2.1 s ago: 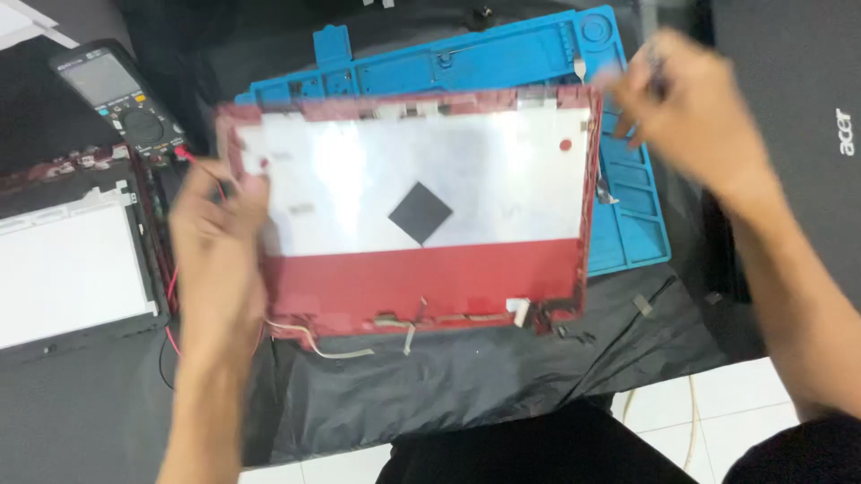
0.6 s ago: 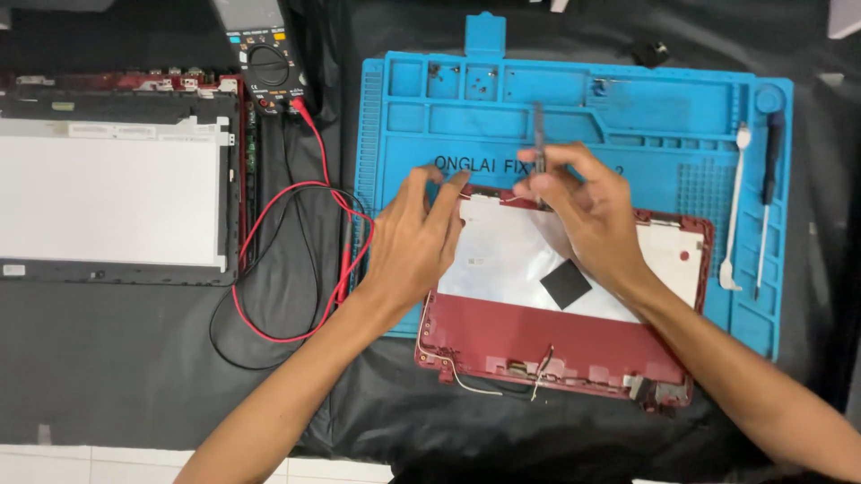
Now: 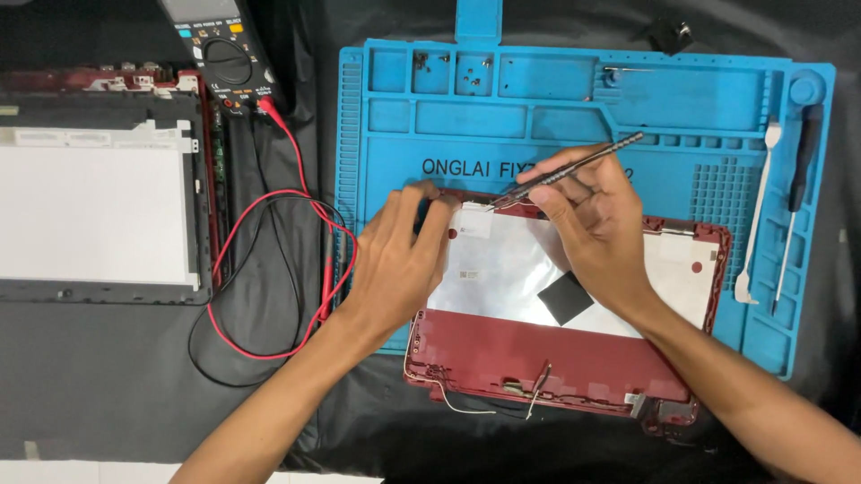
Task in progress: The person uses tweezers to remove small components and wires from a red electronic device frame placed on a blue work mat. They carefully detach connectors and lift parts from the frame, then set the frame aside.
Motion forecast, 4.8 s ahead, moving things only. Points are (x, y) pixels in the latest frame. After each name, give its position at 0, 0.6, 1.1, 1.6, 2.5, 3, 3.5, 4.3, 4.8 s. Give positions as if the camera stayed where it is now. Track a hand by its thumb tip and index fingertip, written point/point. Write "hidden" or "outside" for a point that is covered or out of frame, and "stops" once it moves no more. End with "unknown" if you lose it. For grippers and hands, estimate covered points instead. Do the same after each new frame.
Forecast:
metal tweezers: (566, 169) (569, 162) (604, 144) (622, 155) (621, 155) (617, 156) (615, 157) (631, 151) (711, 181)
left hand: (439, 229)/(449, 203) (446, 224)/(453, 204) (443, 229)/(452, 207) (444, 224)/(448, 208) (448, 214)/(448, 207) (446, 215)/(448, 208) (445, 217)/(449, 210) (487, 228)/(487, 188) (539, 209)/(559, 196)
right hand: (536, 196)/(547, 168) (541, 186)/(551, 164) (582, 162)/(592, 136) (591, 178)/(602, 151) (587, 182)/(599, 157) (585, 178)/(595, 158) (587, 177)/(596, 160) (601, 177)/(607, 157) (671, 190)/(688, 174)

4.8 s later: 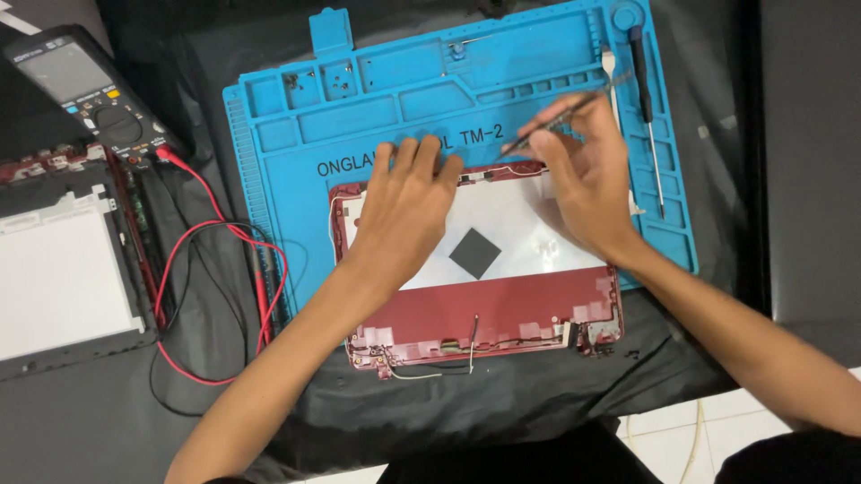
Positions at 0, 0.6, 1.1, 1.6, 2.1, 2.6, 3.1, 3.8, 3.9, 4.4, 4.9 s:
metal tweezers: (562, 117) (550, 143) (554, 138) (556, 143) (581, 118) (552, 136) (550, 142) (553, 137) (556, 139) (630, 101) (622, 84)
thin white antenna wire: (339, 198) (339, 198) (339, 198) (349, 170) stops
left hand: (434, 185)/(449, 168) (422, 196)/(442, 168) (412, 205)/(444, 156) (455, 180)/(458, 162) (466, 171)/(470, 158) (473, 168)/(473, 168) (476, 165)/(479, 165) (480, 167)/(477, 166) (480, 168)/(480, 166) (477, 169)/(476, 164) (491, 167)/(492, 156)
right hand: (533, 135)/(542, 117) (524, 159)/(533, 139) (529, 155)/(534, 141) (526, 160)/(532, 145) (546, 137)/(558, 115) (530, 154)/(534, 133) (529, 158)/(530, 143) (528, 156)/(529, 143) (532, 157)/(534, 142) (581, 125)/(601, 107) (592, 96)/(603, 79)

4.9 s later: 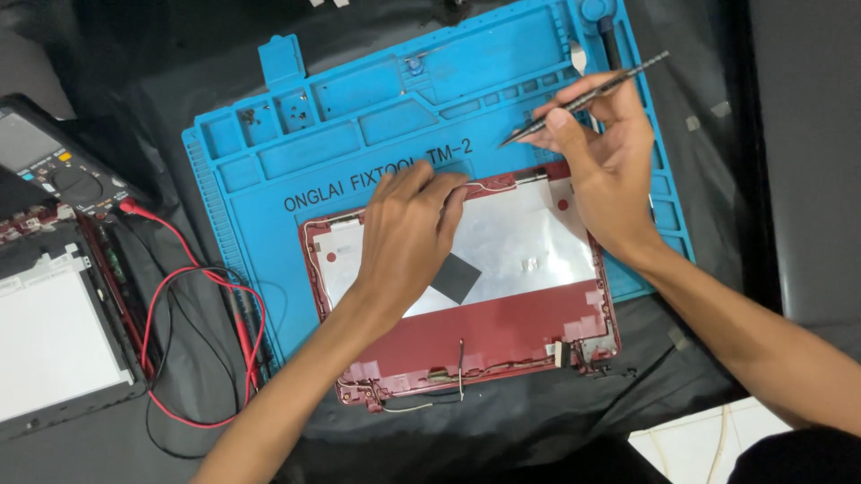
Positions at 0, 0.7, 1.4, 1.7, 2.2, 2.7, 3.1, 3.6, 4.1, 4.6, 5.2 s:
metal tweezers: (584, 100) (589, 101) (579, 111) (582, 110) (580, 110) (586, 111) (588, 109) (613, 102) (674, 115) (669, 124) (468, 310)
thin white antenna wire: (308, 225) (307, 227) (307, 225) (306, 224) (305, 224) (306, 224) (302, 226) (302, 225) (313, 221) (367, 157) (312, 203)
left hand: (460, 195)/(460, 184) (464, 190)/(460, 187) (460, 204)/(451, 205) (461, 209)/(453, 206) (463, 213)/(456, 209) (463, 216)/(459, 210) (460, 210)/(467, 191) (487, 204)/(488, 184) (460, 172)/(460, 164) (353, 151)/(345, 142) (336, 172)/(347, 163)
right hand: (554, 115)/(564, 96) (557, 116)/(568, 96) (546, 131)/(558, 119) (548, 131)/(559, 119) (545, 130)/(558, 119) (550, 130)/(561, 120) (554, 126)/(563, 120) (567, 118)/(582, 112) (621, 129)/(644, 114) (620, 136)/(646, 116) (454, 299)/(421, 293)

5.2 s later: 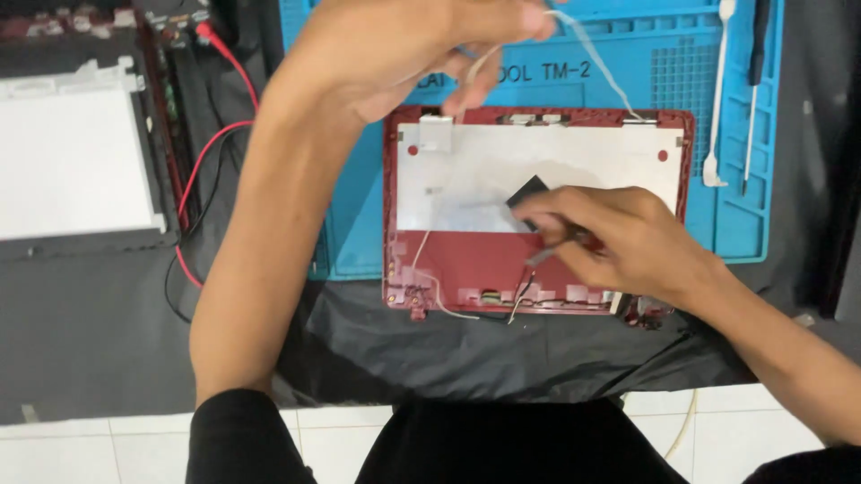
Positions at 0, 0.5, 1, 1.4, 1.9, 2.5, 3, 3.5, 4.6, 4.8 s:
red laptop lid frame: (533, 211) (546, 211) (545, 216) (542, 215) (502, 212) (515, 237) (516, 230) (506, 224) stops
metal tweezers: (572, 242) (543, 202) (591, 126) (592, 120) (616, 202) (656, 101) (592, 89) (553, 115) (538, 128) (542, 127)
thin white antenna wire: (487, 56) (389, 95) (413, 86) (414, 72) (628, 34) (658, 139) (679, 120) (645, 95) stops
left hand: (532, 25)/(536, 22) (424, 101)/(404, 55) (383, 346)/(385, 319) (375, 332)/(371, 313) (381, 120)/(369, 71) (433, 74)/(447, 52) (443, 82)/(445, 61) (445, 106)/(441, 87) (458, 108)/(445, 92) (460, 113)/(450, 94)
right hand: (554, 228)/(527, 210) (525, 215)/(514, 195) (576, 137)/(570, 105) (555, 139)/(584, 98) (584, 206)/(618, 212) (639, 134)/(633, 97) (570, 97)/(588, 74) (530, 126)/(545, 99) (524, 128)/(524, 115) (523, 129)/(528, 116)

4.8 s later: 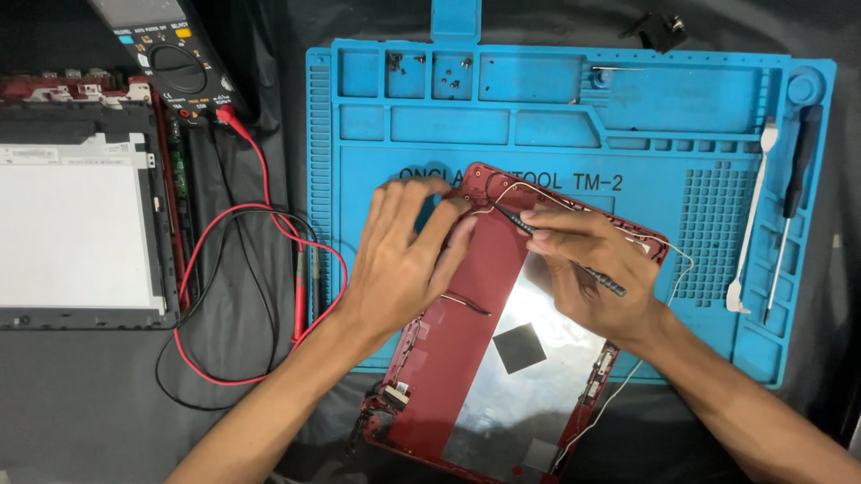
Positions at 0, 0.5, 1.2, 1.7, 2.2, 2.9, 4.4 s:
metal tweezers: (557, 247) (590, 247) (698, 178) (606, 263) (599, 252) (613, 258) (693, 212)
thin white antenna wire: (669, 246) (671, 246) (637, 229) (662, 239) (665, 232) (673, 235) (628, 190)
left hand: (470, 224)/(460, 206) (475, 228)/(460, 207) (476, 220)/(471, 203) (485, 236)/(480, 213) (479, 231)/(476, 220) (464, 226)/(462, 228) (578, 174)/(617, 149)
right hand: (535, 242)/(543, 238) (564, 234)/(579, 230) (674, 191)/(712, 183) (587, 258)/(604, 253) (588, 256)/(599, 251) (598, 256)/(608, 254) (668, 213)/(689, 205)

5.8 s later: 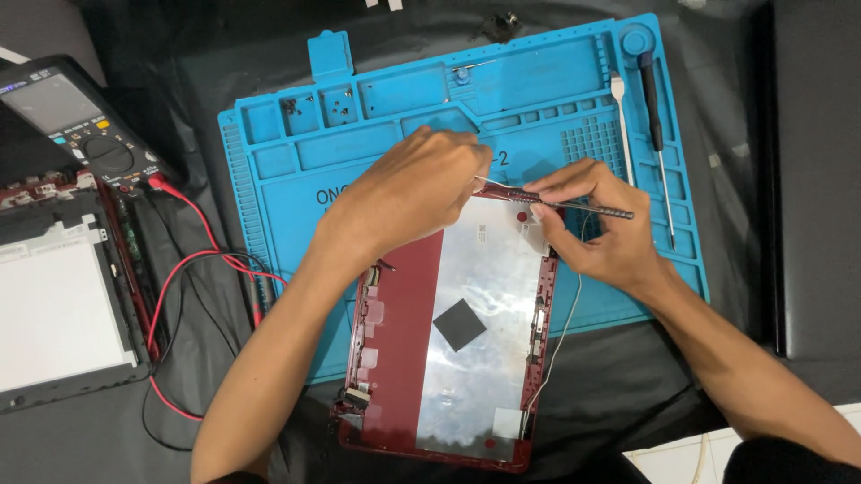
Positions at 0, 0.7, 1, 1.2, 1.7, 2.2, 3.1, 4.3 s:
metal tweezers: (562, 203) (592, 199) (602, 194) (588, 197) (589, 189) (613, 182) (605, 180) (692, 139)
thin white antenna wire: (511, 187) (536, 190) (540, 192) (540, 191) (537, 189) (546, 191) stops
left hand: (464, 174)/(462, 177) (477, 192)/(497, 170) (484, 197)/(492, 181) (487, 195)/(495, 183) (496, 187)/(506, 179) (507, 203)/(516, 180) (527, 197)/(519, 192) (525, 235)/(529, 179)
right hand: (537, 213)/(550, 199) (558, 209)/(576, 195) (573, 208)/(581, 198) (567, 213)/(574, 201) (563, 207)/(574, 191) (581, 196)/(600, 177) (582, 193)/(586, 180) (665, 130)/(691, 132)

